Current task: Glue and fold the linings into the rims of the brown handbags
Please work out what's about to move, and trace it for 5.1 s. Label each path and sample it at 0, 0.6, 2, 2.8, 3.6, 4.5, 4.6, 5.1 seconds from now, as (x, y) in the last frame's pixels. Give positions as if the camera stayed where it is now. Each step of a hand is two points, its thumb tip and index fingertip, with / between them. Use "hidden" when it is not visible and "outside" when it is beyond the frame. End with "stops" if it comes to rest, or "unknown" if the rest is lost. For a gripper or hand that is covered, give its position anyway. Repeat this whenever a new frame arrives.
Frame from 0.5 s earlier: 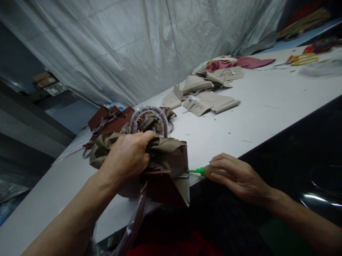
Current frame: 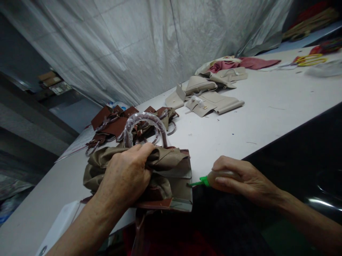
brown handbag with olive lining: (147, 174) (143, 184) (144, 204) (145, 206) hidden (147, 214) (148, 217) (141, 243)
glue bottle with green nozzle: (220, 180) (222, 187) (221, 179) (223, 192) (231, 194) (233, 208) (234, 212) (244, 219)
left hand: (140, 164)/(153, 153) (134, 175)/(150, 161) (124, 215)/(147, 186) (129, 219)/(144, 193) unknown
right hand: (217, 177)/(216, 176) (223, 186)/(218, 184) (225, 185)/(218, 181) (223, 190)/(223, 191) (229, 196)/(226, 196) (235, 214)/(231, 212) (235, 219)/(232, 218) (243, 220)/(238, 211)

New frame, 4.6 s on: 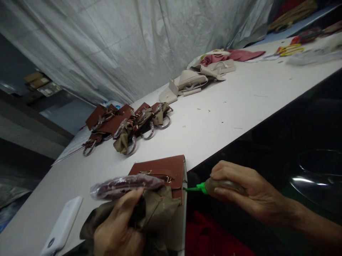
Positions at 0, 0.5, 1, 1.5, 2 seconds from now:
brown handbag with olive lining: (147, 201) (142, 220) (147, 206) (148, 209) (149, 209)
glue bottle with green nozzle: (219, 187) (227, 192) (220, 186) (217, 191) (223, 200)
left hand: (133, 214)/(140, 192) (128, 232)/(139, 207) (134, 226)/(139, 204) (135, 223)/(140, 202) (135, 228)/(145, 206)
right hand: (220, 192)/(218, 193) (225, 191)/(222, 186) (218, 189)/(213, 184) (218, 191)/(216, 190) (223, 202)/(221, 201)

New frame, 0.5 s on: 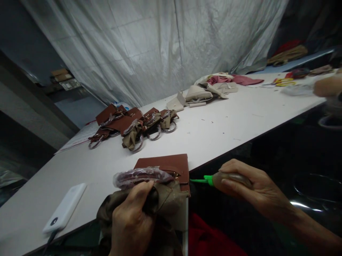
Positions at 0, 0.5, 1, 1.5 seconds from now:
brown handbag with olive lining: (155, 196) (158, 188) (158, 189) (160, 189)
glue bottle with green nozzle: (226, 181) (220, 176) (217, 181) (222, 186)
right hand: (225, 180)/(222, 177) (218, 179)/(215, 175) (219, 180)/(217, 181) (223, 187)/(221, 188)

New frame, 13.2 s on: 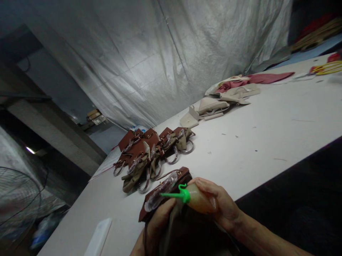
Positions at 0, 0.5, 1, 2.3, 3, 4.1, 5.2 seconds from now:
brown handbag with olive lining: (174, 210) (181, 211) (177, 215) (178, 208) (175, 208) (173, 207) (162, 201)
glue bottle with green nozzle: (198, 198) (206, 185) (204, 210) (206, 208) (194, 202) (189, 185) (199, 202)
left hand: (180, 200)/(186, 203) (130, 236)/(124, 241) unknown
right hand: (197, 182)/(192, 186) (205, 168)/(197, 168) (202, 189)/(194, 193) (205, 193)/(200, 194) (197, 188)/(194, 190) (191, 169)/(185, 172) (197, 182)/(188, 185)

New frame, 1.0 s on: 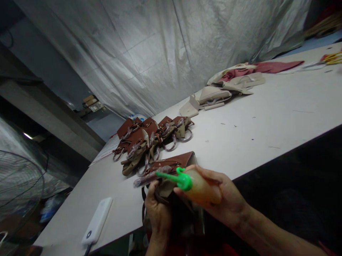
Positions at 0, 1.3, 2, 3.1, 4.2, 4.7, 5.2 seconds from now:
brown handbag with olive lining: (174, 192) (174, 188) (172, 188) (170, 186) (160, 180) (155, 171) (151, 176)
glue bottle with green nozzle: (199, 188) (201, 188) (190, 183) (186, 167) (195, 181) (237, 172) (235, 168)
right hand: (199, 170)/(190, 174) (201, 175)/(195, 177) (193, 171)/(190, 173) (189, 152)/(183, 155) (194, 163)/(185, 167) (235, 157)/(226, 156) (237, 158)/(229, 154)

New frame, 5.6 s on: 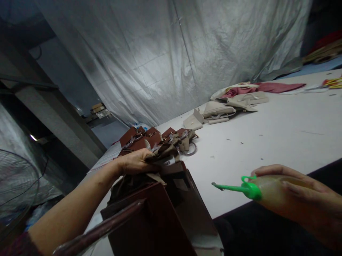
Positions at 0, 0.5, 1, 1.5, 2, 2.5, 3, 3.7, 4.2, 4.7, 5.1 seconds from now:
brown handbag with olive lining: (158, 210) (182, 213) (182, 213) (182, 213) (182, 214) (181, 216) (182, 220) (183, 226) (184, 225) (184, 222) (185, 220)
glue bottle with green nozzle: (275, 196) (261, 189) (248, 186) (247, 184) (251, 190) (255, 195) (264, 216) (271, 227) (273, 235) (278, 246) (283, 253)
left hand: (160, 171)/(153, 175) (193, 185)/(187, 185) (191, 185)/(188, 185) (190, 185)/(189, 186) (191, 185)/(191, 187) (192, 186)/(191, 187) (191, 185)/(190, 186) (188, 184)/(188, 185) (190, 184)/(189, 186) (190, 182)/(186, 182) (192, 183)/(186, 182)
right hand: (279, 185)/(261, 174) (258, 186)/(253, 179) (246, 185)/(243, 184) (247, 184)/(244, 183) (251, 189)/(247, 188) (256, 196)/(251, 195) (264, 216)/(258, 214) (277, 233)/(267, 228) (282, 249)/(272, 243) outside/(276, 255) outside

